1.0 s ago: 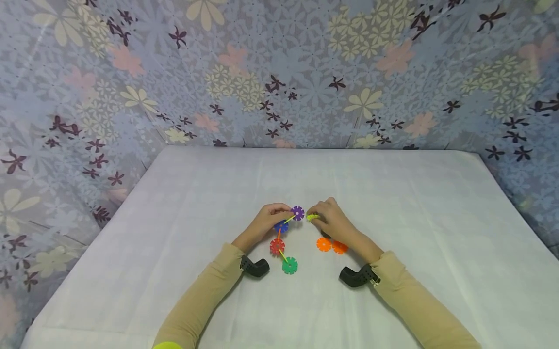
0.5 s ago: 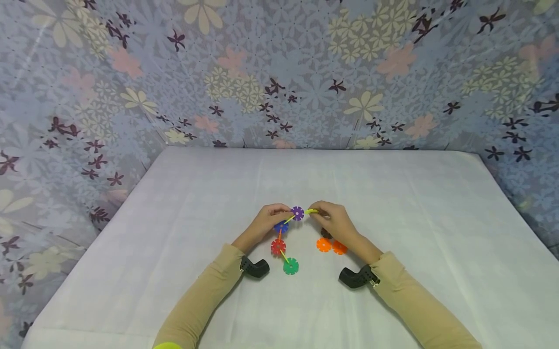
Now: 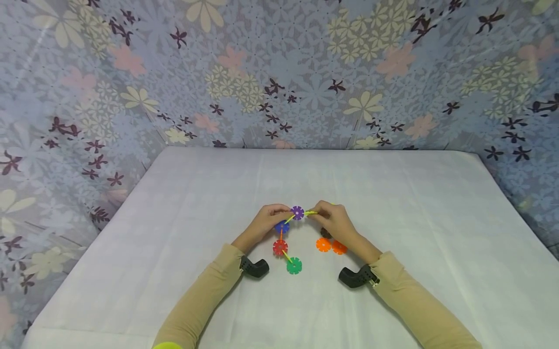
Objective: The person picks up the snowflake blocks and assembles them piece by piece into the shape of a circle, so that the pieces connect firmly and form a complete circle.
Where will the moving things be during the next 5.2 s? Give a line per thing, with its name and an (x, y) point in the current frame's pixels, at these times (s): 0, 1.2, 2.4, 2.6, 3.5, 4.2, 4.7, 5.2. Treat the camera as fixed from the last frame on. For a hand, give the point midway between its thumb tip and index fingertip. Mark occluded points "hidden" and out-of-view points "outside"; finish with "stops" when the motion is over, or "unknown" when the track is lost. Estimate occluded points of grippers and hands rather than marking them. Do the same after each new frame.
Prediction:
orange snowflake block: (324, 244) (324, 244) (324, 244) (324, 244) (317, 232) (315, 212) (312, 214) (311, 214)
right hand: (316, 215) (315, 216) (327, 227) (329, 231) (321, 236) (322, 211) (320, 214) (319, 214)

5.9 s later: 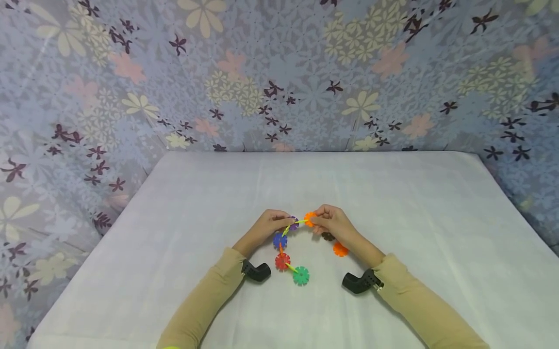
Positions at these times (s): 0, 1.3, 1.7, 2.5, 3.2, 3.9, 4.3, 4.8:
yellow snowflake block: (300, 221) (292, 224) stops
orange snowflake block: (310, 220) (300, 219) stops
brown snowflake block: (328, 236) (328, 236) (326, 234) (311, 216) (310, 219) stops
right hand: (318, 218) (314, 220) (331, 232) (322, 215) (319, 220) (320, 225) (318, 227) (328, 213)

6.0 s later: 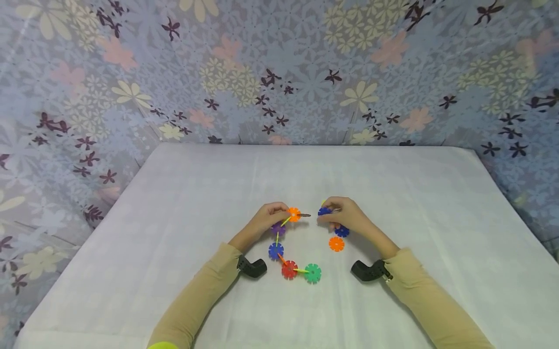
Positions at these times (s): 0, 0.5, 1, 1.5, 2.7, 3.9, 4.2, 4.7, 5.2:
blue snowflake block: (325, 212) (316, 213) (316, 214) (315, 214) (311, 215) (310, 220) (311, 220) (317, 214) (315, 229)
right hand: (327, 214) (325, 210) (325, 212) (325, 212) (321, 216) (312, 214) (312, 214) (306, 211) (306, 218)

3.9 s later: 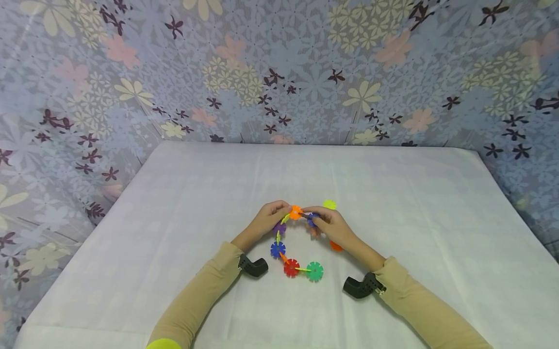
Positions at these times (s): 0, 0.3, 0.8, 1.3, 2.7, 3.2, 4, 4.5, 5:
multicolored snowflake block chain: (291, 245) (291, 246) (292, 246) (290, 250) (304, 239) (300, 242) (299, 247) (299, 250) (299, 252)
yellow snowflake block: (286, 218) (286, 222) (286, 221) (289, 227) (288, 222) (283, 228) (280, 233) (279, 238) (279, 240)
orange snowflake block: (296, 212) (295, 214) (295, 214) (298, 221) (293, 214) (288, 218) (284, 225) (282, 229) (282, 231)
blue snowflake block: (312, 220) (313, 220) (319, 214) (317, 228) (311, 208) (306, 212) (302, 214) (301, 219) (301, 222)
yellow snowflake block: (330, 205) (330, 205) (330, 205) (330, 205) (330, 205) (329, 206) (316, 218) stops
left hand: (298, 210) (297, 211) (293, 210) (294, 213) (299, 210) (302, 208) (302, 214) (304, 217) (304, 220)
right hand: (314, 214) (314, 214) (308, 211) (308, 217) (337, 199) (335, 206) (323, 218) (320, 214) (321, 218)

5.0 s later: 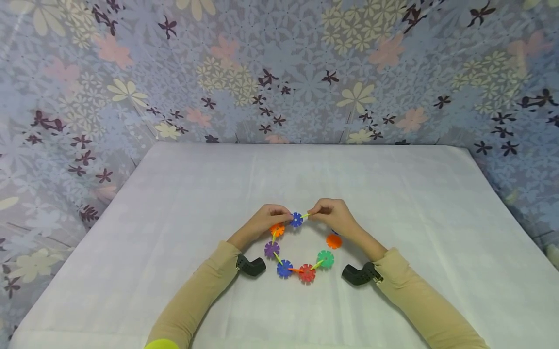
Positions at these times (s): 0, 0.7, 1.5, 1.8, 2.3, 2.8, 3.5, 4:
multicolored snowflake block chain: (294, 250) (290, 251) (291, 249) (293, 252) (292, 250) (294, 247) (301, 238) (303, 239)
blue snowflake block: (338, 229) (338, 229) (338, 229) (338, 229) (338, 229) (331, 224) (314, 211) (312, 215)
right hand: (316, 216) (314, 220) (316, 217) (313, 221) (325, 217) (337, 222) (323, 210) (321, 214)

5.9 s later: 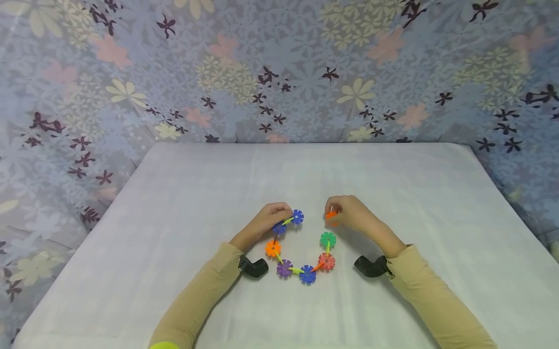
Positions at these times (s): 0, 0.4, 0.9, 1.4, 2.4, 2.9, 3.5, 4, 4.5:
multicolored snowflake block chain: (300, 249) (302, 248) (302, 248) (302, 247) (304, 236) (307, 236) (306, 238) (306, 238) hidden
yellow snowflake block: (279, 259) (282, 258) (281, 259) (281, 259) (289, 254) (291, 255) (291, 256) (292, 257) hidden
orange snowflake block: (331, 214) (309, 216) (306, 217) (308, 216) (308, 212) (308, 211) (310, 214) (311, 212) hidden
right hand: (333, 219) (318, 217) (316, 221) (336, 232) (326, 208) stops

